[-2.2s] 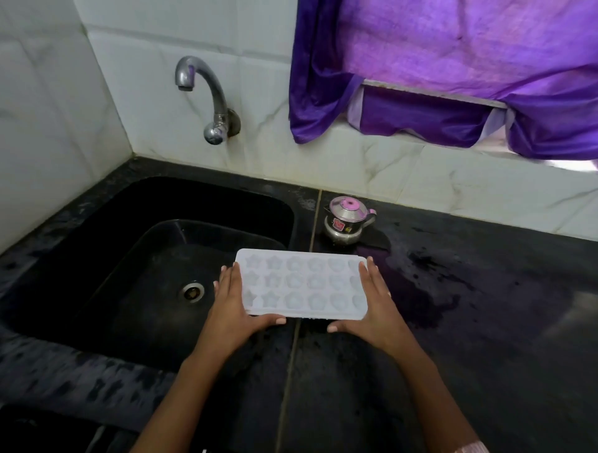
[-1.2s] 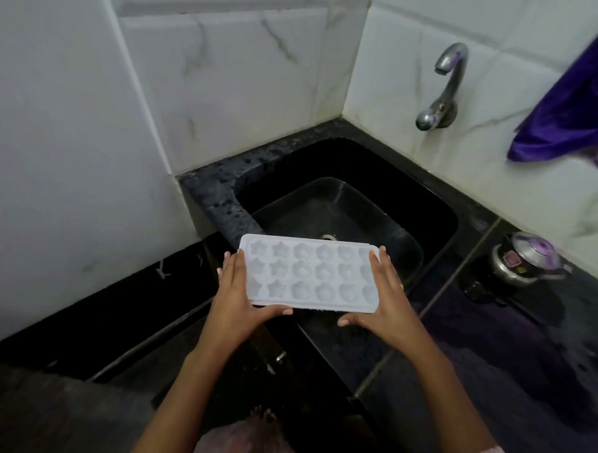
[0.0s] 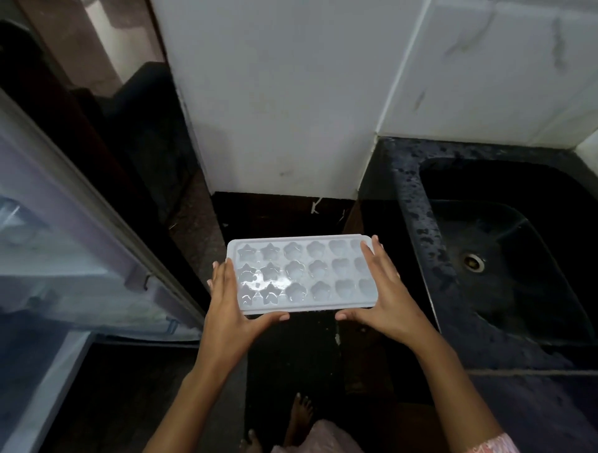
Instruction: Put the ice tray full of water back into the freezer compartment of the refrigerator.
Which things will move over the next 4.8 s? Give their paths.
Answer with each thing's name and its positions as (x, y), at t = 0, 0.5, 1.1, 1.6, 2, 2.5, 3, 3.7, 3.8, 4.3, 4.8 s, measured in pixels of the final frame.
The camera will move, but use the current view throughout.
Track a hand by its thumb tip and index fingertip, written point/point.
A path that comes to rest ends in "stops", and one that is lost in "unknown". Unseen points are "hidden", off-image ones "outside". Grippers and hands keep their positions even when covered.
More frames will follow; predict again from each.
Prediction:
white ice cube tray: (302, 273) (206, 313) (80, 353) outside outside outside outside outside outside outside outside
left hand: (297, 315)/(228, 249) (188, 371)/(106, 308) (65, 420)/outside outside outside outside outside outside outside outside outside
right hand: (332, 315)/(362, 235) (243, 352)/(260, 259) (134, 374)/(125, 275) (50, 377)/(18, 284) outside outside outside outside outside outside outside

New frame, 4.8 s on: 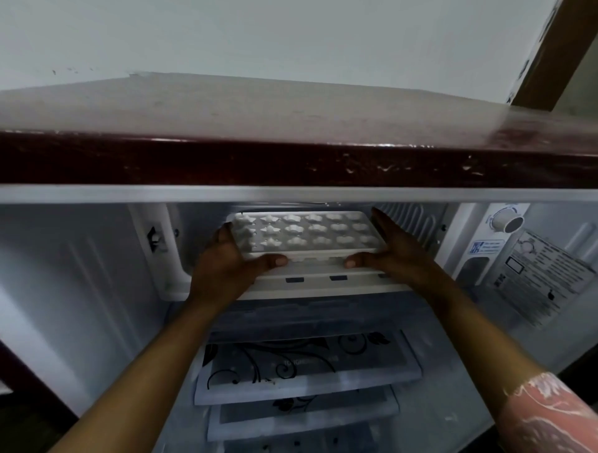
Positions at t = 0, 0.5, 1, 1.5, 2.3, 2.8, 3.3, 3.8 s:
left hand: (291, 259)/(248, 222) (283, 248)/(225, 209) (289, 377)/(257, 314) outside unknown
right hand: (344, 261)/(357, 207) (339, 258)/(351, 217) (344, 375)/(354, 326) outside unknown

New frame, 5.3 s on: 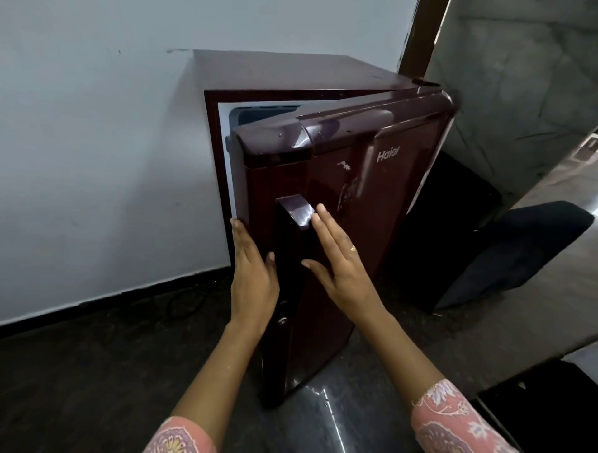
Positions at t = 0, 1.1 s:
maroon refrigerator door: (336, 229) (332, 213)
left hand: (273, 248)/(233, 217) (242, 203)/(218, 172)
right hand: (305, 257)/(316, 212) (254, 202)/(258, 166)

